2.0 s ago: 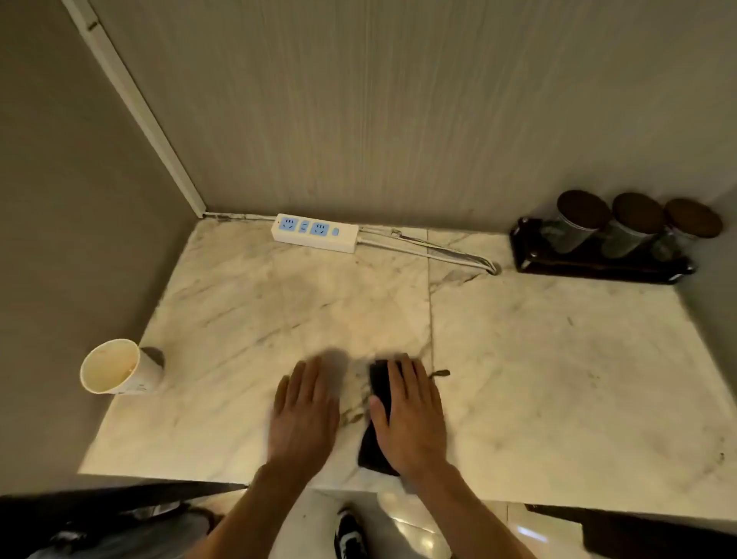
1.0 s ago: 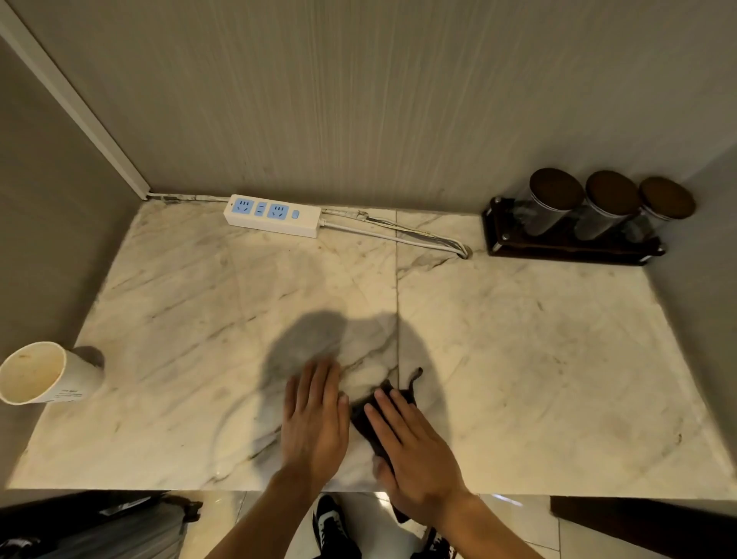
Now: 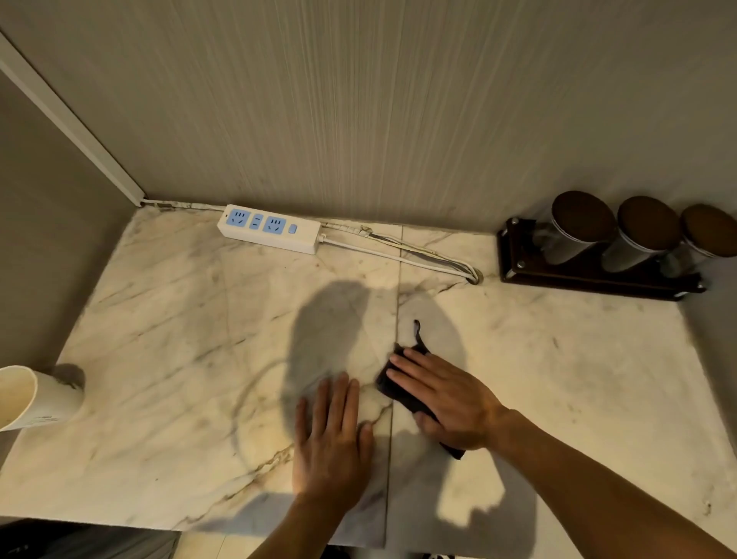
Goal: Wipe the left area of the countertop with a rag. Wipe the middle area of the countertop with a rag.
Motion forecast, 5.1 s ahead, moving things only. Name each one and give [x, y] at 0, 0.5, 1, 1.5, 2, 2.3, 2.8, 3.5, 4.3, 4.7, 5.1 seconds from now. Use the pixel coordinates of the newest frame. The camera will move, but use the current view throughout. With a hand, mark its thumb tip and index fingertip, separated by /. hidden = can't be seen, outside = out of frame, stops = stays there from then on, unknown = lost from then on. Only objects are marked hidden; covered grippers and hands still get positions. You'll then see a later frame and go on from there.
black rag: [408, 398] [409, 332] [434, 304] [451, 337] [460, 401] [458, 435] [465, 481] [486, 477] [494, 381] [499, 340] [510, 326]
left hand: [365, 421]/[350, 387] [366, 425]/[352, 384] [366, 423]/[352, 383] [366, 424]/[350, 384] [365, 424]/[349, 389] [367, 426]/[350, 387] [390, 432]/[375, 393] [441, 426]/[424, 390] stops
right hand: [414, 409]/[391, 362] [405, 337]/[400, 296] [429, 301]/[448, 274] [446, 337]/[480, 319] [454, 403]/[489, 381] [452, 437]/[491, 414] [458, 488]/[478, 440] [492, 486]/[475, 431] [495, 384]/[479, 339] [495, 340]/[493, 299] [505, 321]/[523, 289]

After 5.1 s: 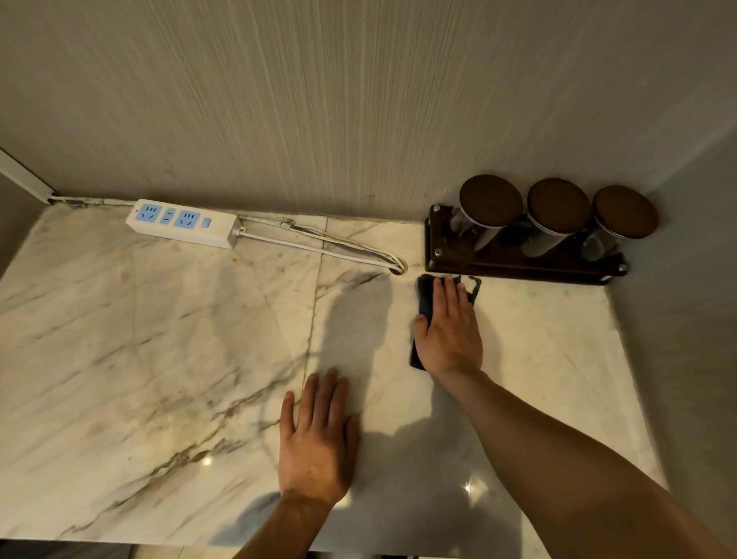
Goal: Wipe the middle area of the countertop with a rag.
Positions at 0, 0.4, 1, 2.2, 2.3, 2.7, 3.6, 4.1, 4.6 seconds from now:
black rag: [430, 316] [443, 325] [451, 384] [462, 499] [468, 504] [481, 506] [483, 422] [482, 354] [486, 319]
left hand: [350, 419]/[341, 384] [350, 419]/[342, 384] [351, 420]/[340, 385] [407, 434]/[388, 389] [425, 439]/[405, 392] [434, 437]/[410, 394] [431, 432]/[406, 396] [433, 429]/[411, 393] [432, 426]/[410, 391]
right hand: [424, 311]/[444, 277] [437, 325]/[467, 299] [446, 388]/[480, 363] [455, 506]/[476, 452] [460, 514]/[474, 456] [481, 516]/[469, 458] [483, 424]/[465, 377] [477, 357]/[469, 311] [478, 315]/[492, 278]

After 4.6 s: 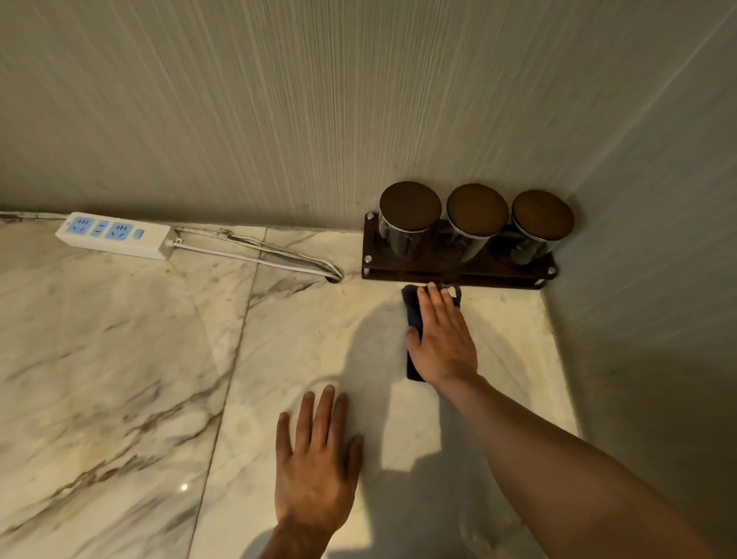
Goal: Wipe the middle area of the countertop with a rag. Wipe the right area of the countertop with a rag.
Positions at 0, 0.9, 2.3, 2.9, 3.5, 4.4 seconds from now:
black rag: [418, 325] [438, 367] [462, 513] [465, 469] [466, 384] [495, 323]
left hand: [355, 436]/[338, 400] [353, 435]/[337, 401] [407, 453]/[391, 410] stops
right hand: [410, 322]/[424, 284] [433, 368]/[467, 341] [459, 523]/[456, 459] [465, 477]/[446, 419] [463, 390]/[450, 341] [491, 320]/[523, 297]

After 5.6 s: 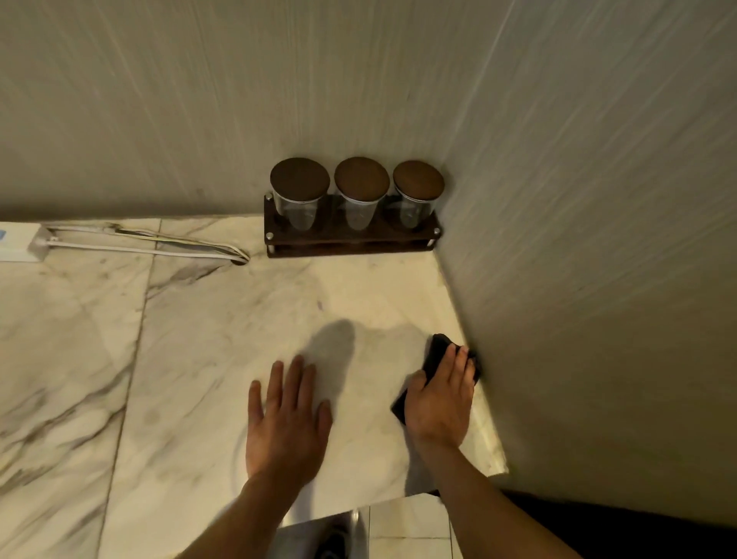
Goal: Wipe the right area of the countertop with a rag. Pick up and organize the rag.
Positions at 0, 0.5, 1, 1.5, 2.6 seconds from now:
black rag: [430, 370] [455, 438] [430, 504] outside [20, 547]
left hand: [323, 403]/[306, 371] [324, 403]/[308, 368] [259, 468]/[252, 419] [158, 537]/[165, 470] outside
right hand: [425, 373]/[457, 349] [450, 446]/[478, 407] [422, 513]/[445, 462] outside/[222, 527] [71, 479]/[75, 472]

